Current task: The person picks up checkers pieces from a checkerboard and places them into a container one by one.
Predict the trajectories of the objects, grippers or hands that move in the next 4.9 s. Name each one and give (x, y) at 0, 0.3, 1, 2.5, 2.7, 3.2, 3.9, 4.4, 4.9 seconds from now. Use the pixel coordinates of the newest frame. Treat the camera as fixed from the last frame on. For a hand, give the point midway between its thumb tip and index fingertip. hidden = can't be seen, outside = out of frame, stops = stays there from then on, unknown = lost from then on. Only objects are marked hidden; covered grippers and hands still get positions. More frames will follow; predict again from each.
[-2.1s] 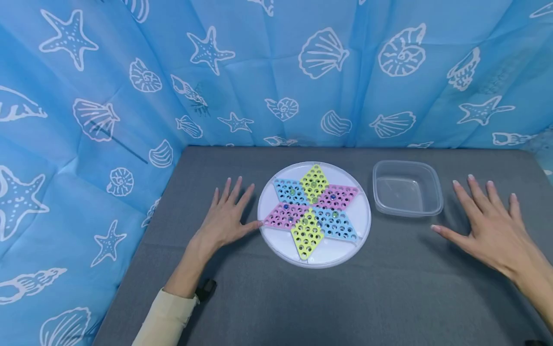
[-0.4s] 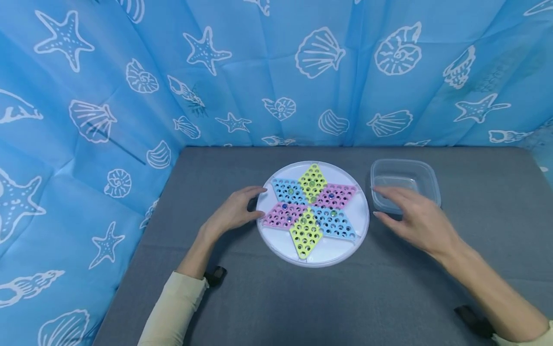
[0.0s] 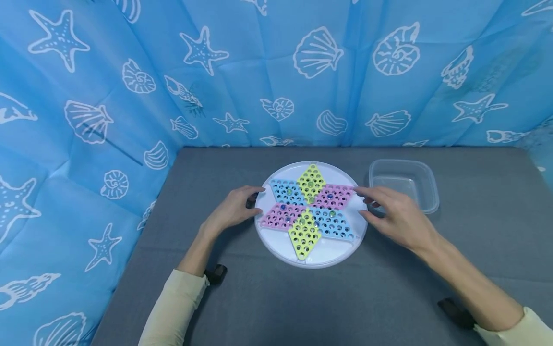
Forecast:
green glass marble: (332, 214) (332, 214) (332, 214) (332, 213) (332, 212) (332, 209) (346, 201) (364, 189) (380, 182)
right hand: (364, 204) (355, 204) (345, 207) (335, 215) (335, 214) (336, 211) (349, 202) (369, 190) (385, 183)

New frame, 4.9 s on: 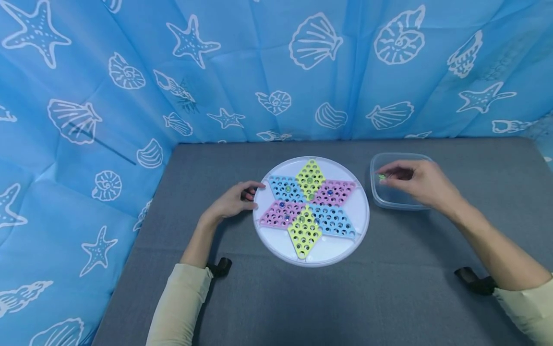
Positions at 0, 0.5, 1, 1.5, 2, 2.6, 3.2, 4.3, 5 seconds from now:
right hand: (387, 179) (389, 171) (388, 169) (386, 173) (383, 174) (383, 176) (383, 177) (371, 163) (351, 173)

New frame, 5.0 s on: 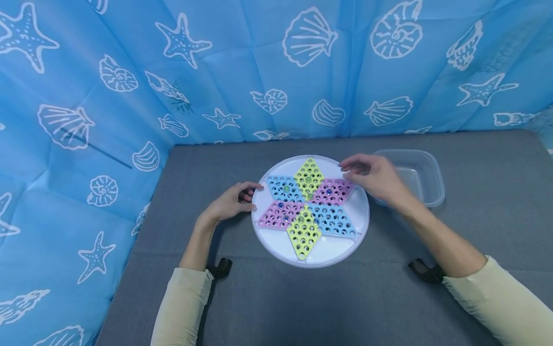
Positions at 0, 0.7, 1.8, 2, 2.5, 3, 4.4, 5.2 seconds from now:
blue glass marble: (328, 190) (328, 190) (327, 190) (328, 190) (327, 190) (330, 187) (376, 170) (384, 166)
right hand: (349, 171) (336, 186) (333, 193) (332, 192) (331, 192) (333, 188) (379, 172) (387, 167)

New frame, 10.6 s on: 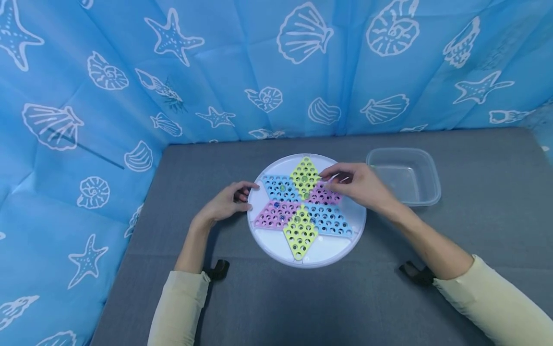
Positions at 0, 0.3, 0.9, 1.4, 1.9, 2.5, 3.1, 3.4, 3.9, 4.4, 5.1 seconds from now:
green glass marble: (306, 194) (306, 194) (306, 194) (306, 194) (307, 194) (307, 195) (307, 193) (308, 192) (313, 190) (321, 185) (347, 176)
right hand: (329, 182) (324, 186) (319, 191) (316, 193) (312, 195) (310, 197) (310, 195) (312, 194) (317, 191) (325, 186) (351, 177)

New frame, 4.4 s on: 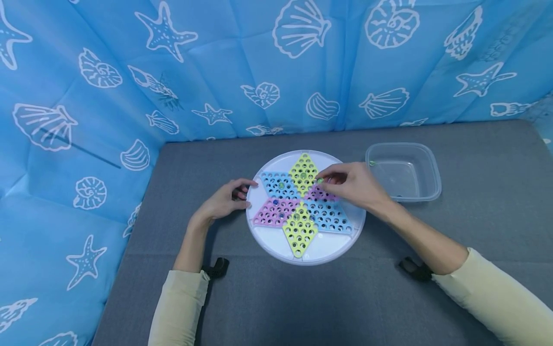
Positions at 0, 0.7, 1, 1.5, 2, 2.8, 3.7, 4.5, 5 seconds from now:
green glass marble: (320, 182) (346, 172) (353, 169) (368, 165) (375, 165) (376, 168) (374, 170) stops
right hand: (324, 183) (350, 174) (358, 170) (369, 165) (379, 165) (382, 168) stops

